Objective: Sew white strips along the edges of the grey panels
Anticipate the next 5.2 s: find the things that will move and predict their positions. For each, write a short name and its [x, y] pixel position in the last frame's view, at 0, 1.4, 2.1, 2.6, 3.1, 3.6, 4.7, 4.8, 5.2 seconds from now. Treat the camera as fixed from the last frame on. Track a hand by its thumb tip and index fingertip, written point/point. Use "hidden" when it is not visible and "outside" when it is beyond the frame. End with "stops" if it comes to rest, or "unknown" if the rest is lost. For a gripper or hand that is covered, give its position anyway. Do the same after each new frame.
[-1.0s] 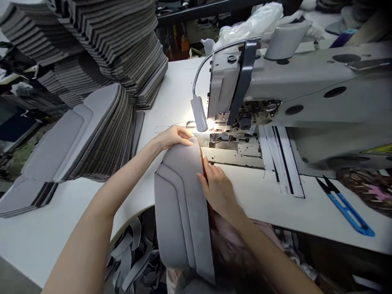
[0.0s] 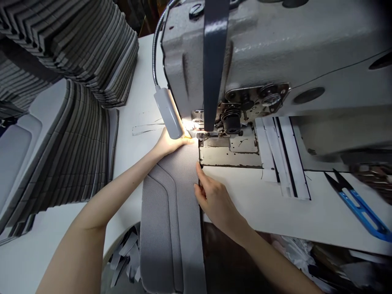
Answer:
grey padded panel with black face: [171, 216] [176, 219] [175, 220] [175, 224] [171, 221] [171, 214] [173, 193] [173, 193] [174, 180]
white strip with black edge: hidden [292, 151] [310, 151] [220, 218] [199, 217] [199, 211] [201, 195] [201, 195] [200, 185]
right hand: [197, 184]/[192, 163] [300, 176]/[301, 173] [346, 179]/[333, 176] [239, 267]/[222, 252] [201, 274]/[191, 267] [208, 247]/[206, 253] [207, 239]/[203, 209] [207, 238]/[203, 208] [206, 232]/[202, 203]

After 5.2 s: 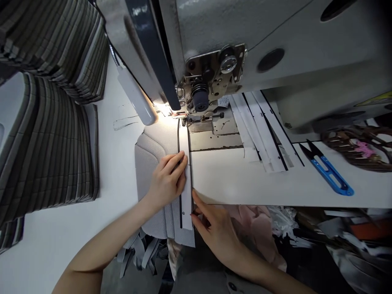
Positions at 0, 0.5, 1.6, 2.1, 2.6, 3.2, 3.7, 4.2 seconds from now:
grey padded panel with black face: [159, 170] [157, 160] [153, 143] [150, 138] [148, 136] [148, 132] [150, 126] [155, 113]
white strip with black edge: [186, 171] [185, 159] [184, 139] [182, 131] [183, 129] [183, 126] [182, 123] hidden
left hand: [183, 170]/[194, 156] [181, 157]/[192, 145] [182, 149]/[190, 139] [182, 144]/[191, 135] [184, 140]/[187, 141] [177, 138]/[186, 139] [176, 133]/[186, 132] [177, 128]/[182, 129]
right hand: [196, 213]/[189, 188] [189, 212]/[187, 182] [185, 181]/[186, 159] [187, 170]/[190, 145] [188, 156]/[192, 132] [192, 143]/[191, 128] [189, 130]/[193, 124] [189, 131]/[190, 133]

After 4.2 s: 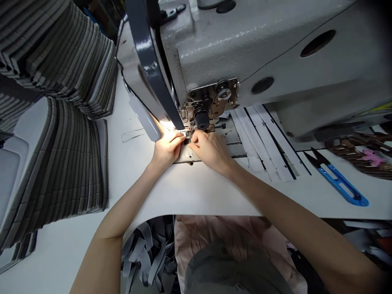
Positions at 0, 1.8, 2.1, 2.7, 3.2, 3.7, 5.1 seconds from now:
grey padded panel with black face: [160, 127] hidden [95, 224] [99, 192] [131, 230] hidden hidden
grey padded panel with stitched lines: hidden hidden outside [126, 245] [164, 269] [168, 234] [169, 224]

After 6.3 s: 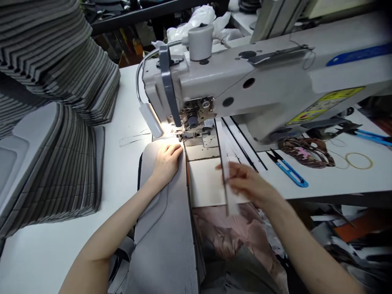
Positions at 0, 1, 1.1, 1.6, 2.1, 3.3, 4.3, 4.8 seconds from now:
grey padded panel with stitched lines: [164, 222] [163, 221] [162, 220] [163, 212] [160, 199] [159, 171] [154, 154] [155, 155]
white strip with black edge: [225, 167] [193, 209] [193, 211] [189, 201] [186, 190] [183, 165] [182, 149] [183, 149]
left hand: [175, 154]/[184, 150] [182, 155]/[186, 154] [182, 155]/[186, 155] [182, 152]/[186, 154] [183, 149]/[183, 152] [183, 149]/[183, 152] [181, 144]/[180, 150] [186, 170]/[190, 165]
right hand: [223, 176]/[220, 172] [190, 166]/[183, 165] [190, 177]/[184, 167] [192, 185]/[183, 164] [191, 177]/[183, 160] [188, 186]/[188, 162] [188, 161]/[190, 140] [189, 177]/[192, 154]

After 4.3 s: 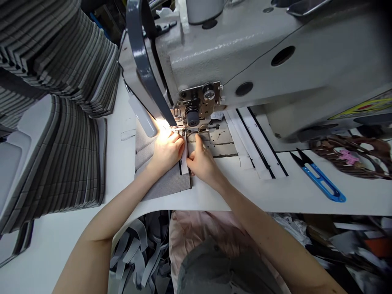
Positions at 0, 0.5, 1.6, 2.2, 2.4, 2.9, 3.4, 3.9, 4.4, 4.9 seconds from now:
grey padded panel with stitched lines: [153, 151] [153, 153] [153, 149] [153, 149] [153, 148] [152, 142] [150, 140] [148, 139] stops
white strip with black edge: [184, 145] [185, 146] [184, 146] [184, 145] [183, 144] [182, 140] [182, 138] [183, 138] [182, 138] [181, 135]
left hand: [183, 140]/[183, 146] [186, 171]/[191, 165] [184, 172]/[188, 166] [185, 171]/[187, 166] [185, 168]/[187, 163] [182, 157]/[186, 152] [182, 148]/[185, 150] [180, 147]/[185, 150] [180, 148]/[187, 148] [177, 144]/[185, 142]
right hand: [191, 159]/[194, 135] [190, 178]/[195, 151] [192, 176]/[191, 155] [191, 176]/[194, 152] [191, 172]/[194, 149] [188, 161]/[193, 137] [190, 152]/[192, 133] [193, 164]/[185, 160] [195, 162]/[185, 157] [196, 153]/[185, 149]

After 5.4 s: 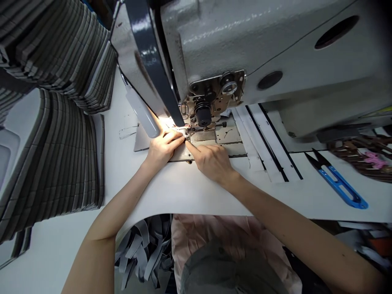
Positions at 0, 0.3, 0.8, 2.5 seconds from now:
grey padded panel with stitched lines: [144, 135] [143, 134] [142, 135] [130, 117]
left hand: [179, 141]/[186, 139] [179, 137]/[184, 136] [179, 136]/[184, 139] [142, 154]/[153, 142]
right hand: [199, 151]/[187, 144] [199, 152]/[190, 150] [219, 136]/[210, 130] [230, 122]/[226, 118]

